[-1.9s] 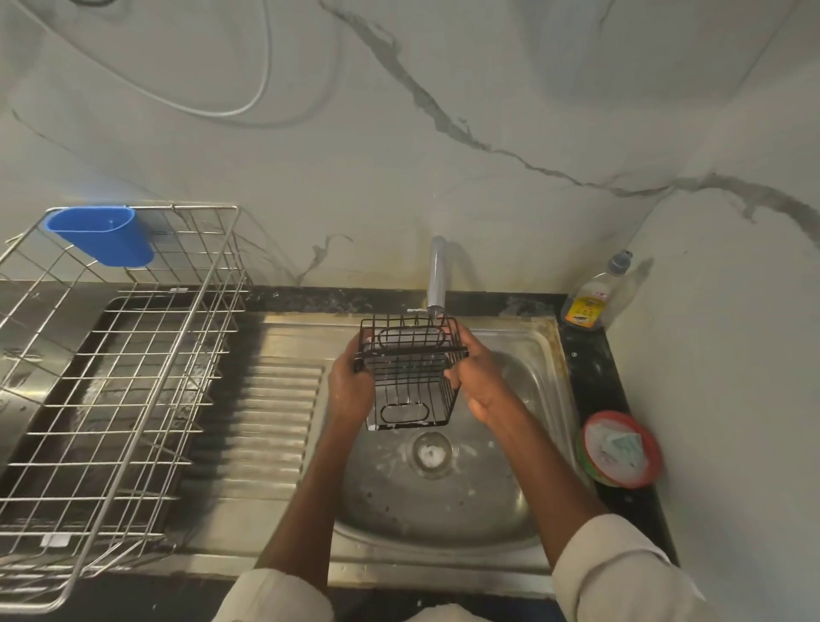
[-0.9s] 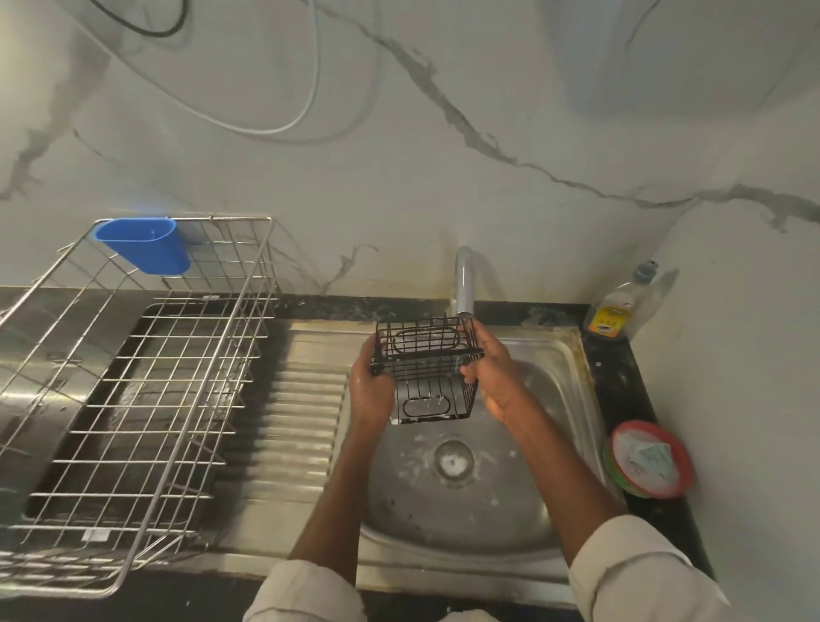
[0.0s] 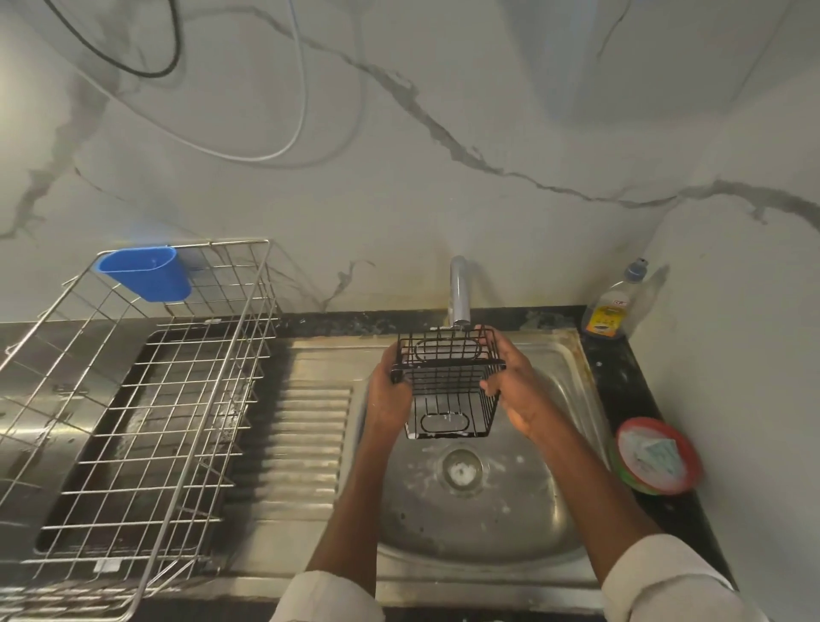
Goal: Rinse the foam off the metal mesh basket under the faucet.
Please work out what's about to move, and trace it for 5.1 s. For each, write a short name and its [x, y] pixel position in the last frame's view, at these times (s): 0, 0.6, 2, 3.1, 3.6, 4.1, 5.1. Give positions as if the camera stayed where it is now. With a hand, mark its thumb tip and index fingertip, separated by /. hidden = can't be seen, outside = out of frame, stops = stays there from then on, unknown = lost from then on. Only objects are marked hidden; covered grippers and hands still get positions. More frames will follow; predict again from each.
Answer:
black wire mesh basket: [447, 380] [489, 394] [492, 398] [503, 385] [513, 384] [491, 400] [497, 450]
left hand: [399, 392]/[403, 346] [445, 362]/[458, 350] [442, 409]/[447, 400] [446, 405]/[450, 391] [452, 383]/[457, 378] [453, 389]/[465, 375] [452, 392]/[461, 373]
right hand: [487, 394]/[476, 331] [503, 400]/[528, 357] [483, 366]/[534, 368] [490, 381]/[542, 379] [511, 417]/[563, 389] [480, 387]/[526, 374] [487, 365]/[537, 368]

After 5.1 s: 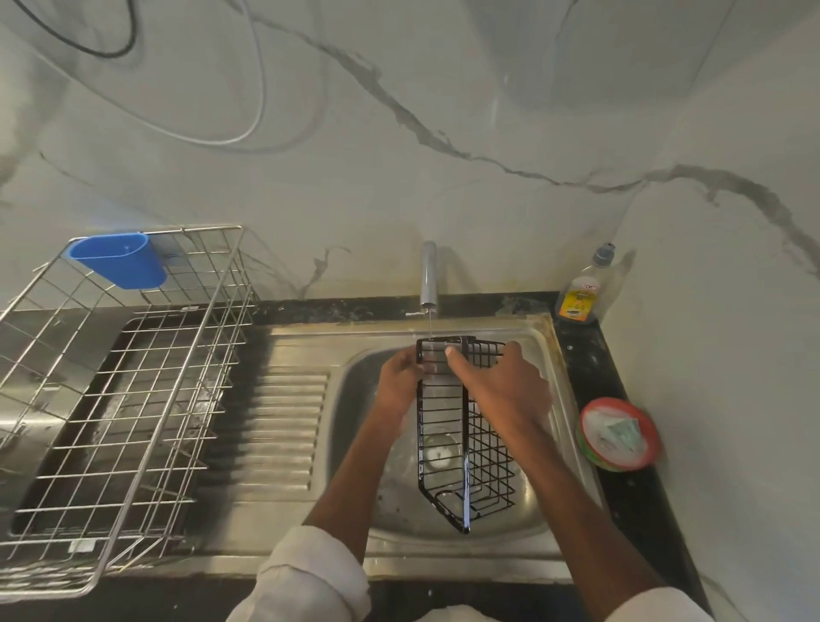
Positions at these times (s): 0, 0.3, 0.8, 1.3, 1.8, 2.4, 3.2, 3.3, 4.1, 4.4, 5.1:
black wire mesh basket: [463, 430] [457, 409] [457, 408] [428, 370] [446, 386] [423, 397] [443, 400] [451, 401] [420, 401] [444, 401] [419, 385]
left hand: [422, 375]/[432, 356] [418, 356]/[421, 339] [422, 345]/[415, 324] [375, 365]/[374, 341] [405, 345]/[408, 346] [395, 351]/[409, 352] [396, 345]/[407, 345] [403, 344]/[415, 343] [375, 313]/[377, 332] [431, 348]/[407, 330] [402, 356]/[375, 326]
right hand: [450, 346]/[501, 349] [449, 356]/[484, 347] [439, 355]/[481, 343] [442, 367]/[436, 315] [413, 358]/[461, 328] [468, 346]/[473, 327] [442, 358]/[460, 343] [448, 355]/[467, 341] [414, 352]/[437, 328] [440, 363]/[471, 337] [421, 362]/[439, 315]

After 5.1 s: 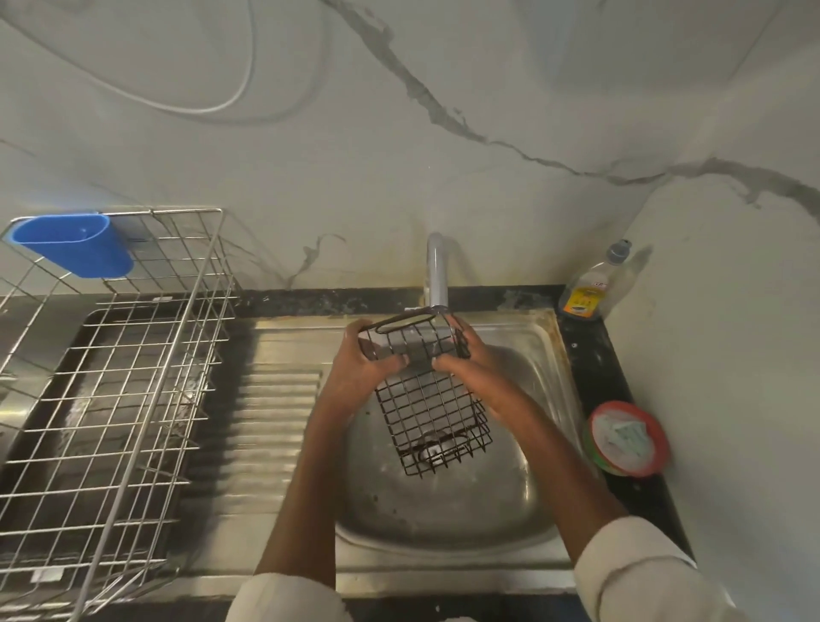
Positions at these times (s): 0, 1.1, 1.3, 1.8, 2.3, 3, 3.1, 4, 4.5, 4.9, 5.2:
black wire mesh basket: [425, 391] [497, 377] [494, 370] [449, 370] [447, 387] [407, 365] [395, 365] [395, 383] [419, 390] [431, 390] [408, 384]
left hand: [407, 361]/[376, 326] [466, 306]/[471, 313] [462, 321]/[461, 319] [442, 357]/[418, 340] [406, 367]/[392, 357] [363, 370]/[345, 342] [362, 377]/[339, 340] [385, 401]/[355, 368] [401, 407]/[377, 370] [409, 401]/[389, 362] [395, 404]/[365, 370]
right hand: [428, 368]/[447, 314] [485, 381]/[552, 342] [478, 377]/[544, 340] [449, 409]/[494, 363] [504, 391]/[503, 370] [478, 348]/[453, 359] [471, 346]/[444, 358] [462, 357]/[433, 371] [485, 377]/[460, 391] [495, 388]/[475, 396] [476, 357]/[449, 370]

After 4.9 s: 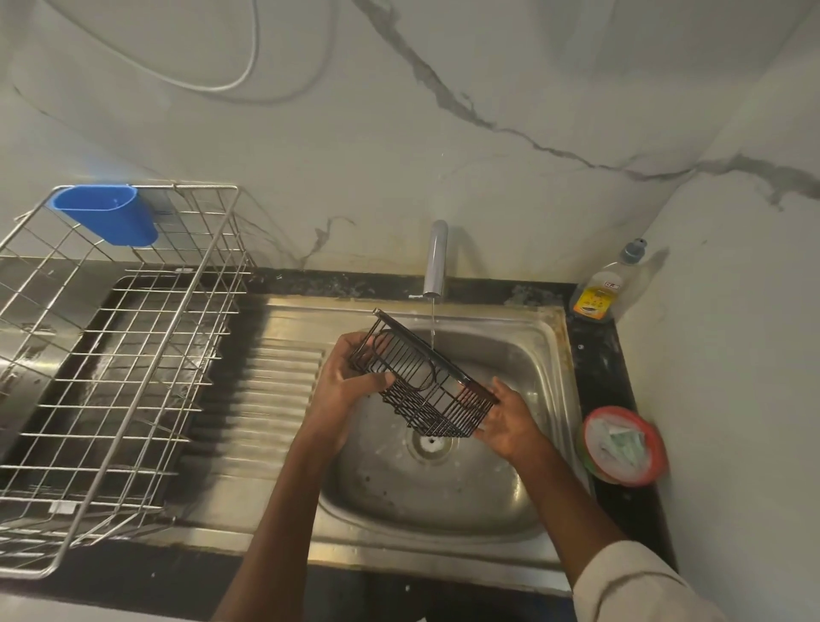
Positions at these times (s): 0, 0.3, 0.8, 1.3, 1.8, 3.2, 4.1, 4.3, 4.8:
black wire mesh basket: [422, 377] [401, 369] [388, 362] [400, 366] [389, 368] [398, 352] [482, 386] [470, 379] [467, 372]
left hand: [391, 383]/[379, 345] [377, 385]/[355, 350] [380, 405]/[357, 347] [395, 444]/[379, 423] [381, 409]/[344, 360] [365, 356]/[364, 331] [442, 349]/[453, 336] [424, 331]/[436, 326] [415, 328]/[416, 307]
right hand: [491, 382]/[470, 389] [475, 350]/[448, 360] [429, 314]/[400, 326] [412, 317]/[403, 314] [414, 297]/[410, 289] [429, 322]/[429, 293] [460, 352]/[510, 325] [451, 361]/[497, 332] [425, 354]/[486, 327]

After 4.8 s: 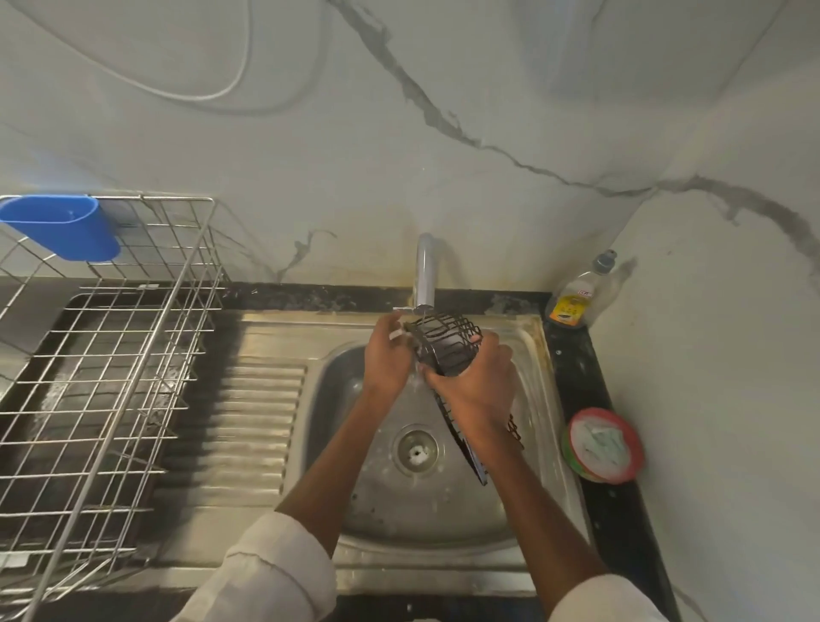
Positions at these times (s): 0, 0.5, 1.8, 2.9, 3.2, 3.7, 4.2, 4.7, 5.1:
black wire mesh basket: [459, 382] [437, 385] [430, 394] [458, 397] [428, 408] [401, 393] [438, 400] [441, 391] [457, 384]
left hand: [403, 341]/[403, 320] [402, 330]/[408, 332] [384, 320]/[392, 324] [414, 318]/[424, 321] [389, 342]/[390, 350] [367, 342]/[369, 362] [410, 351]/[396, 375] [386, 323]/[411, 344] [421, 306]/[435, 343]
right hand: [419, 366]/[476, 337] [410, 388]/[456, 347] [450, 335]/[458, 332] [504, 335]/[492, 340] [467, 347]/[452, 350] [418, 331]/[414, 339] [466, 357]/[460, 382] [482, 357]/[472, 383] [509, 375]/[483, 396]

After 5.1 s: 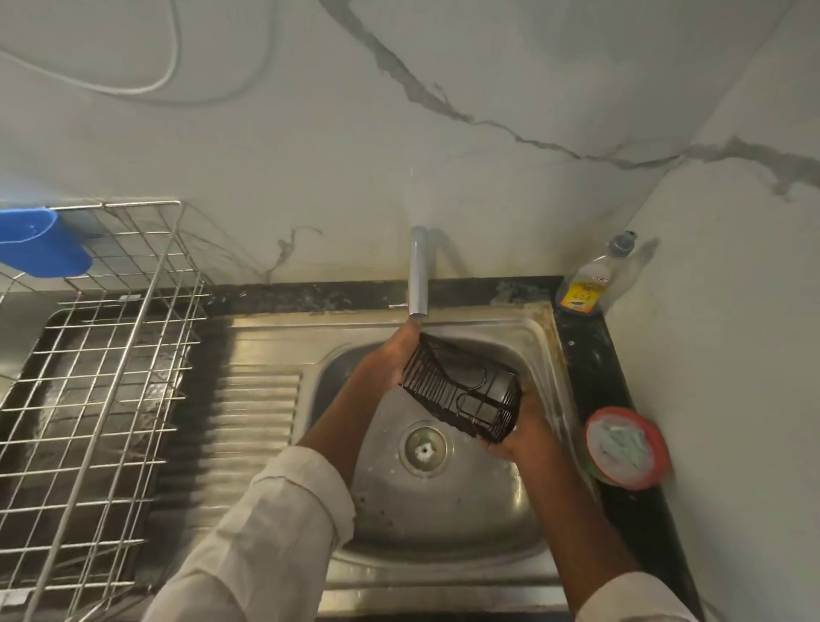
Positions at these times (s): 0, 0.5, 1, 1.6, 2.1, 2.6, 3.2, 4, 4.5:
black wire mesh basket: [461, 387] [444, 393] [425, 415] [371, 390] [342, 377] [355, 372] [379, 392] [469, 376] [467, 381]
left hand: [417, 305]/[435, 344] [394, 307]/[404, 343] [364, 372]/[375, 386] [270, 375]/[265, 397] [267, 345]/[243, 342] [351, 368]/[338, 351] [350, 384]/[353, 368] [420, 356]/[435, 324] [415, 344]/[427, 326]
right hand: [518, 376]/[490, 398] [489, 375]/[476, 395] [440, 376]/[441, 392] [392, 335]/[385, 363] [393, 346]/[386, 362] [395, 316]/[392, 323] [404, 317]/[402, 332] [505, 335]/[520, 345] [510, 340]/[517, 345]

